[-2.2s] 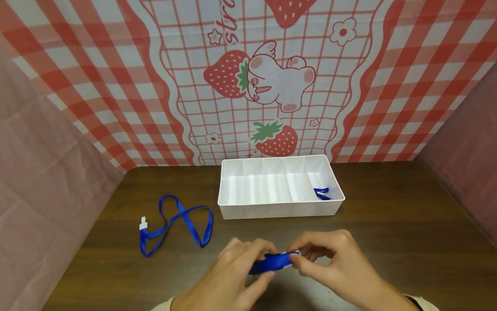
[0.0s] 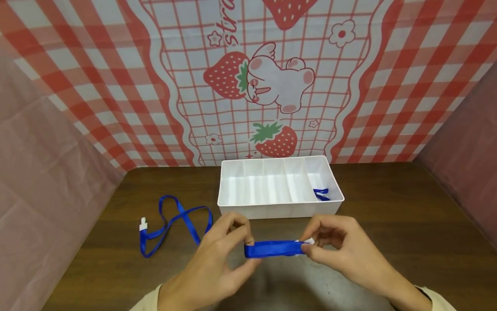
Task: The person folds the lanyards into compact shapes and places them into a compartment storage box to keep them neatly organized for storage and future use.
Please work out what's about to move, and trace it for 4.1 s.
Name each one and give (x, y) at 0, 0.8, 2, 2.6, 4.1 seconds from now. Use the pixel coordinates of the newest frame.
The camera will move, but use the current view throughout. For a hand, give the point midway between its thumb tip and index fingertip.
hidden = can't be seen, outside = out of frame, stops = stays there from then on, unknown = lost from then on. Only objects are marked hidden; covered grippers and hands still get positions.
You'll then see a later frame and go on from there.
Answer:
blue lanyard with white clip: (276, 249) (278, 261) (283, 274) (269, 270) (279, 263)
left hand: (262, 252) (271, 263) (278, 291) (279, 264) (279, 265)
right hand: (306, 245) (307, 251) (299, 262) (284, 266) (291, 267)

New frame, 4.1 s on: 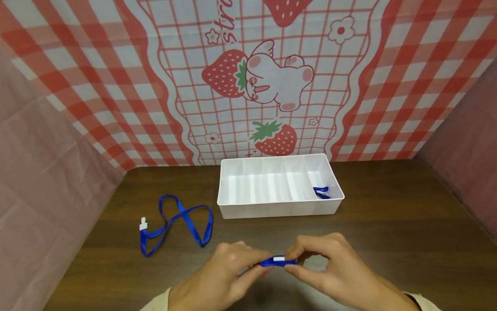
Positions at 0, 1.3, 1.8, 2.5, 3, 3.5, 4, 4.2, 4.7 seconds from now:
blue lanyard with white clip: (278, 262) (275, 190) (267, 178) (266, 188) (267, 188) (272, 193) stops
left hand: (278, 264) (246, 212) (247, 214) (245, 217) (246, 218) (242, 210) (184, 206) (160, 208) (160, 219)
right hand: (290, 266) (294, 197) (286, 184) (278, 189) (276, 189) (283, 207) (283, 223) (283, 228) (276, 235)

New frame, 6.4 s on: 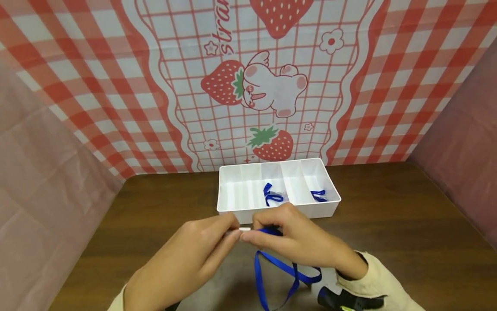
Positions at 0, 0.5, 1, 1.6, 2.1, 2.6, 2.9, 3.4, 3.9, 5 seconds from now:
blue lanyard with white clip: (280, 263) (279, 261) (279, 261) (266, 220) (269, 201) (267, 188) (268, 181) (272, 179) (274, 177) (269, 172)
left hand: (245, 236) (246, 239) (237, 235) (211, 214) (210, 212) (199, 199) (190, 194) (186, 193) (180, 190) (177, 183)
right hand: (260, 240) (251, 239) (256, 238) (269, 213) (286, 199) (306, 187) (321, 179) (354, 172) (371, 172) (379, 151)

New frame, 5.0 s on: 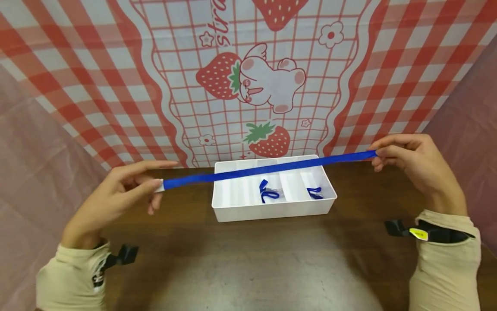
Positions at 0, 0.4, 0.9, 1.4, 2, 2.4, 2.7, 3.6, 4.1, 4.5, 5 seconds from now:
blue lanyard with white clip: (266, 169) (260, 184) (256, 208) (269, 213) (269, 229) (268, 236) (262, 236) (268, 237) (272, 226) (267, 204) (266, 204)
left hand: (170, 180) (151, 219) (147, 264) (202, 235) (226, 214) (243, 210) (267, 204) (287, 200) (288, 206) (281, 203) (280, 203)
right hand: (377, 149) (373, 147) (356, 154) (344, 160) (325, 175) (312, 184) (302, 189) (288, 200) (285, 196) stops

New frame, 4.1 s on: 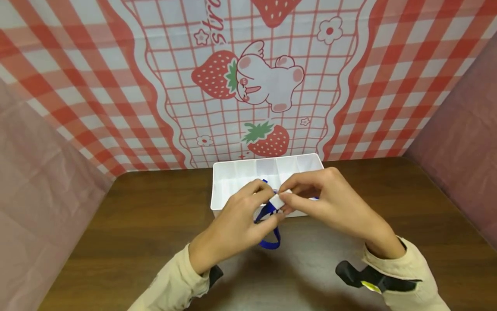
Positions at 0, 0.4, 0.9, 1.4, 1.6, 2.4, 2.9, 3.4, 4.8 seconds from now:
blue lanyard with white clip: (271, 229) (266, 206) (265, 206) (270, 207) (276, 205) (282, 219) (283, 226) (289, 226) (291, 236)
left hand: (288, 207) (280, 205) (280, 205) (283, 209) (284, 212) (272, 227) (254, 226) (247, 235) (243, 248)
right hand: (284, 198) (283, 196) (285, 196) (298, 193) (309, 192) (332, 209) (342, 212) (357, 215) (355, 219)

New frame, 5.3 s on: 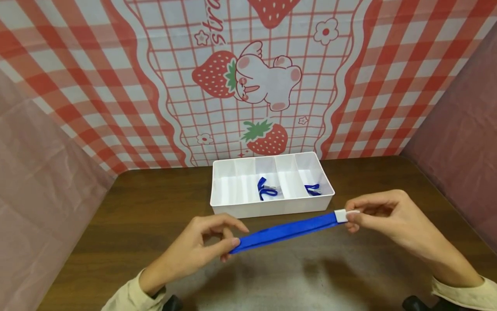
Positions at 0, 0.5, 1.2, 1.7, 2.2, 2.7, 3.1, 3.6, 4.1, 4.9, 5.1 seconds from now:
blue lanyard with white clip: (287, 231) (292, 236) (297, 240) (299, 236) (300, 241) (302, 243) (304, 247) (307, 248) (309, 253) (307, 263) (302, 261)
left hand: (248, 236) (250, 253) (258, 268) (256, 262) (260, 266) (266, 269) (268, 282) (272, 279) (275, 295) outside (289, 304)
right hand: (350, 213) (352, 212) (352, 211) (354, 211) (354, 210) (355, 209) (353, 211) (357, 210) (353, 211) (327, 218) (322, 219)

